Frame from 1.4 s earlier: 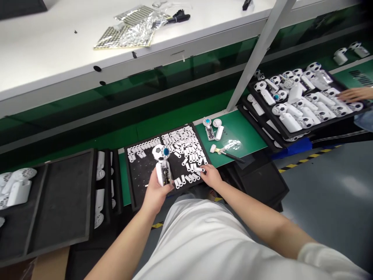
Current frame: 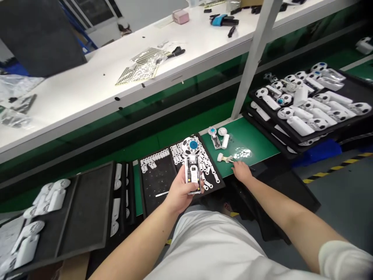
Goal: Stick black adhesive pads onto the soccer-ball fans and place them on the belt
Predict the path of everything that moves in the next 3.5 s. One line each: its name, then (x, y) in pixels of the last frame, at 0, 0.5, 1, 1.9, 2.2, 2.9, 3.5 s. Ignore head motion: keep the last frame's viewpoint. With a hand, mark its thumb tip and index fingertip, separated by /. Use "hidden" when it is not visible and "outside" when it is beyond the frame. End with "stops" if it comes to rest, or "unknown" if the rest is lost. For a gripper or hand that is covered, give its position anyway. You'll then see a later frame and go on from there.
soccer-ball handheld fan: (192, 163) (179, 163) (188, 163) (180, 187) (178, 166) hidden hidden
small white-headed mallet with black handle: (227, 159) (222, 157) (217, 184) (229, 165) (222, 155) (228, 149) (228, 149)
small white plastic cover piece: (194, 174) (182, 175) (191, 178) hidden hidden hidden hidden
left hand: (200, 187)/(195, 170) (189, 185)/(183, 167) (201, 190)/(192, 162) (181, 183)/(190, 182) (187, 166)/(188, 168) unknown
right hand: (231, 168)/(233, 165) (227, 164)/(227, 166) (226, 197)/(218, 192) (231, 173)/(233, 171) (222, 167)/(223, 165) unknown

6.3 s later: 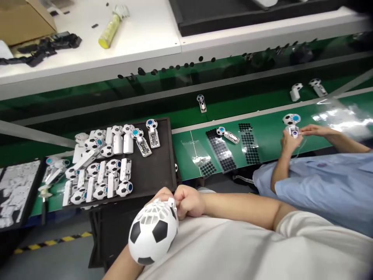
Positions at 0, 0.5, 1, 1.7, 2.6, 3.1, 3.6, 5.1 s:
soccer-ball handheld fan: hidden hidden (147, 189) (136, 180) (156, 173) (157, 164) (158, 165) (177, 110)
right hand: (175, 218)/(180, 212) (170, 198)/(172, 196) (177, 170)/(180, 175) (197, 164)/(198, 160) (164, 154)/(164, 154) (170, 172)/(166, 179) (170, 174)/(166, 180) (189, 116)/(191, 115)

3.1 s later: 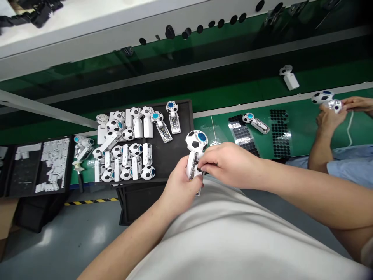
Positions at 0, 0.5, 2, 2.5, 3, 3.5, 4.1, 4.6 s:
soccer-ball handheld fan: (196, 157) (196, 157) (215, 87) (217, 83) stops
soccer-ball handheld fan: (161, 127) (161, 127) hidden (162, 136) (177, 143) (186, 142) (175, 146) (178, 147)
right hand: (205, 165)/(200, 172) (204, 166)/(198, 172) (212, 97)/(215, 95) (216, 152)/(216, 149) (214, 152)/(215, 148) (208, 148)/(210, 146) (204, 150)/(205, 147) (205, 145)/(205, 148)

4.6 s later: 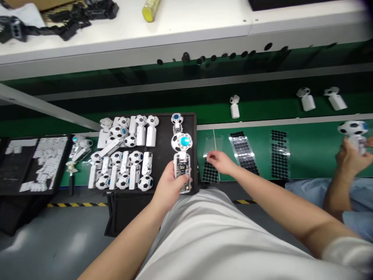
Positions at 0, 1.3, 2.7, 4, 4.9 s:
soccer-ball handheld fan: (182, 162) (166, 156) (165, 134) stops
soccer-ball handheld fan: (146, 172) (146, 172) (149, 163) (196, 181) hidden
left hand: (190, 175)/(185, 166) (170, 157)/(171, 157) (161, 172)/(157, 166) (201, 186)/(197, 175) (200, 189)/(198, 175)
right hand: (207, 159)/(207, 162) (215, 169)/(216, 171) (213, 166)/(216, 170) (202, 175)/(200, 182) (202, 178)/(201, 183)

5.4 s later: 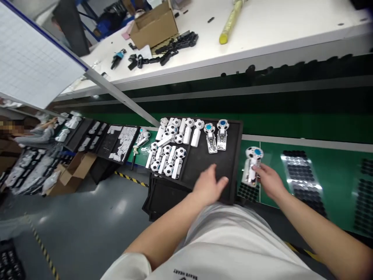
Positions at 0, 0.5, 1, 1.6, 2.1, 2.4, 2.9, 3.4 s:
soccer-ball handheld fan: (252, 166) (315, 114) stops
soccer-ball handheld fan: (178, 162) (178, 157) (196, 160) (218, 165) (232, 170) (232, 168) (232, 170) (230, 171)
left hand: (222, 178)/(212, 165) (181, 164)/(176, 164) (200, 164)/(196, 164) (225, 176)/(218, 169) (240, 190)/(232, 172) (238, 191)/(233, 173) (236, 193)/(233, 175) (236, 193)/(234, 181)

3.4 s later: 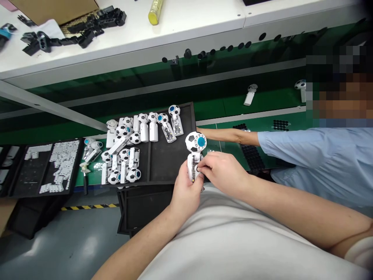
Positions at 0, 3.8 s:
soccer-ball handheld fan: (195, 156) (237, 93)
right hand: (202, 167)/(201, 171) (214, 159)/(216, 157)

